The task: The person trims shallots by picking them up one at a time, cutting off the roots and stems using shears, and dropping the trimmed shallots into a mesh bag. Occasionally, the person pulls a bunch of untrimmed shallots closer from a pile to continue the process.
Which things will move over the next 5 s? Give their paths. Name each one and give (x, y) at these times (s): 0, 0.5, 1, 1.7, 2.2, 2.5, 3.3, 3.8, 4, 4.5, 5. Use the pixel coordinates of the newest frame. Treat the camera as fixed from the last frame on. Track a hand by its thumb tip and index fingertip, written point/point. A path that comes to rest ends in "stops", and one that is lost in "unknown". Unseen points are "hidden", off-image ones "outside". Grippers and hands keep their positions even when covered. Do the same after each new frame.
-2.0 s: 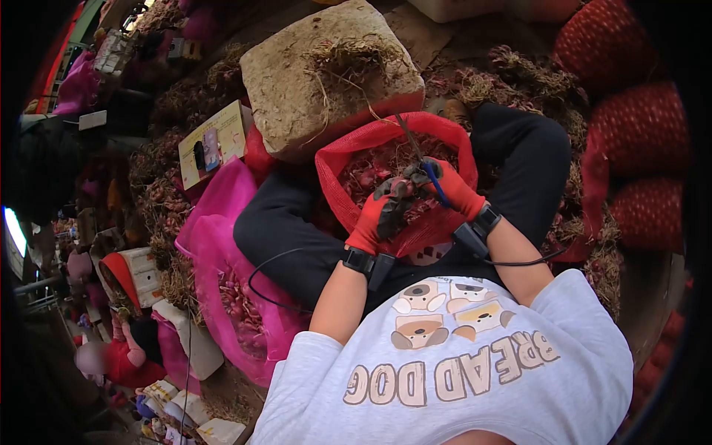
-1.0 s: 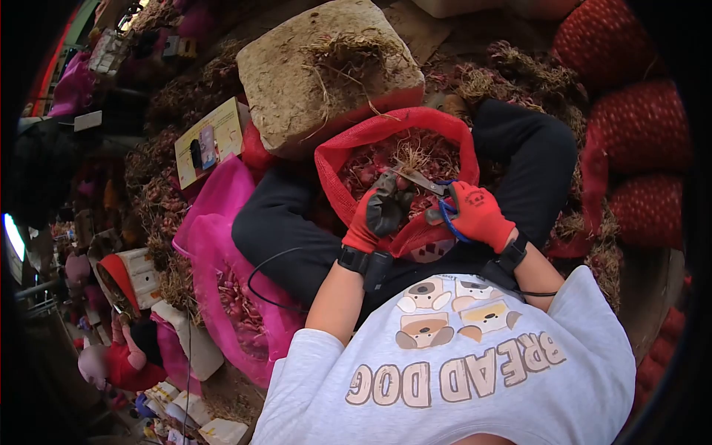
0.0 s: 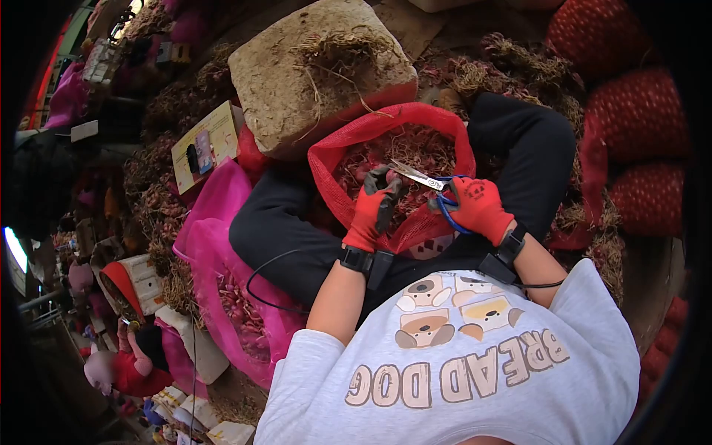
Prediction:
blue-handled shears: (438, 186) (444, 184) (443, 183) (442, 187) (435, 192) (439, 185) (438, 191) (435, 185) (435, 187) (438, 187) (429, 168)
red shallot: (390, 177) (385, 173) (386, 171) (386, 174) (385, 176) (382, 176) (389, 178) (389, 178) (390, 178) (389, 175) (409, 181)
left hand: (397, 180)/(391, 168) (389, 186)/(378, 163) (387, 179)/(380, 162) (372, 172)/(389, 163) (374, 166)/(401, 165) (363, 164)/(386, 174) (371, 164)/(388, 178) (371, 167)/(390, 170) (376, 167)/(394, 168) (389, 172)/(390, 160) (411, 201)/(408, 162)
right hand: (438, 204)/(457, 193) (441, 198)/(458, 191) (440, 201)/(458, 196) (437, 203)/(454, 198) (432, 206)/(453, 200) (435, 204)/(454, 190) (438, 204)/(456, 201) (435, 202)/(456, 190) (438, 203)/(458, 194) (440, 200)/(458, 197) (422, 180)/(421, 180)

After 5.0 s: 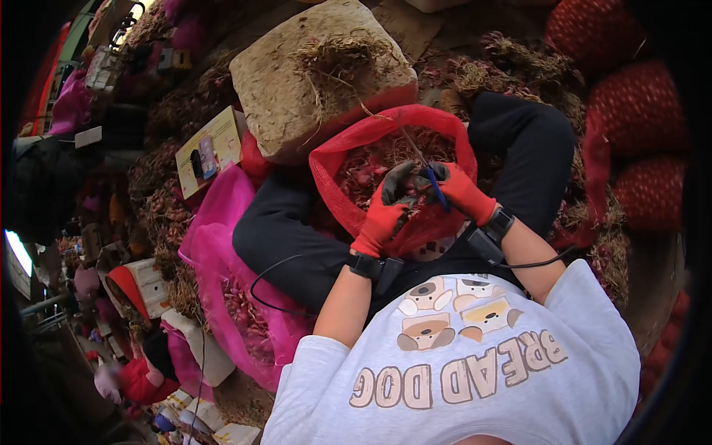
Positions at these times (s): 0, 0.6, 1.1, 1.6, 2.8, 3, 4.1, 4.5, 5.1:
blue-handled shears: (428, 170) (430, 162) (427, 161) (420, 186) (426, 186) (429, 179) (428, 166) (419, 183) (417, 187)
red shallot: (409, 184) (408, 177) (404, 176) (359, 164) (373, 168) (379, 168) (405, 179) (370, 165) (359, 165)
left hand: (412, 203)/(408, 165) (407, 195)/(401, 162) (406, 189)/(405, 173) (358, 175)/(367, 170) (372, 174)/(373, 164) (374, 174)/(378, 164) (403, 190)/(405, 172) (363, 178)/(373, 169) (357, 174)/(364, 166)
right hand: (422, 182)/(421, 182) (425, 176)/(421, 176) (417, 173)/(409, 175) (423, 196)/(433, 192) (429, 196)/(442, 192) (433, 192)/(444, 188) (425, 179)/(420, 180) (420, 194)/(430, 190) (420, 199)/(431, 196)

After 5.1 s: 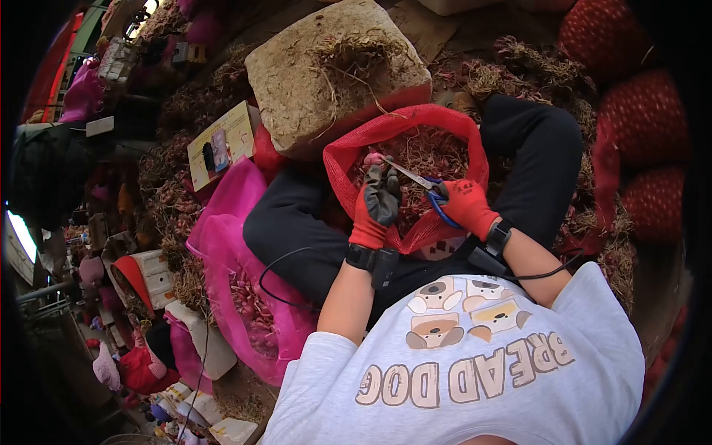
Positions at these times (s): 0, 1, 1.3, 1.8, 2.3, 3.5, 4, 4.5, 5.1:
blue-handled shears: (429, 186) (446, 157) (438, 155) (435, 182) (444, 169) (437, 161) (449, 152) (429, 160) (430, 186)
red shallot: (373, 161) (417, 181) (416, 178) (380, 165) (396, 169) (420, 177) (421, 175) (396, 167) (375, 163)
left hand: (370, 170)/(378, 162) (409, 200)/(419, 181) (410, 197)/(414, 186) (375, 175)/(376, 170) (391, 182)/(391, 172) (413, 181)/(420, 178) (418, 179)/(422, 169) (390, 173)/(388, 156) (379, 170)/(365, 152)
right hand: (432, 197)/(443, 195) (437, 176)/(432, 169) (437, 171)/(441, 161) (444, 194)/(451, 188) (444, 183)/(451, 176) (431, 178)/(427, 177) (440, 167)/(432, 168) (430, 176)/(434, 169) (435, 195)/(441, 190)

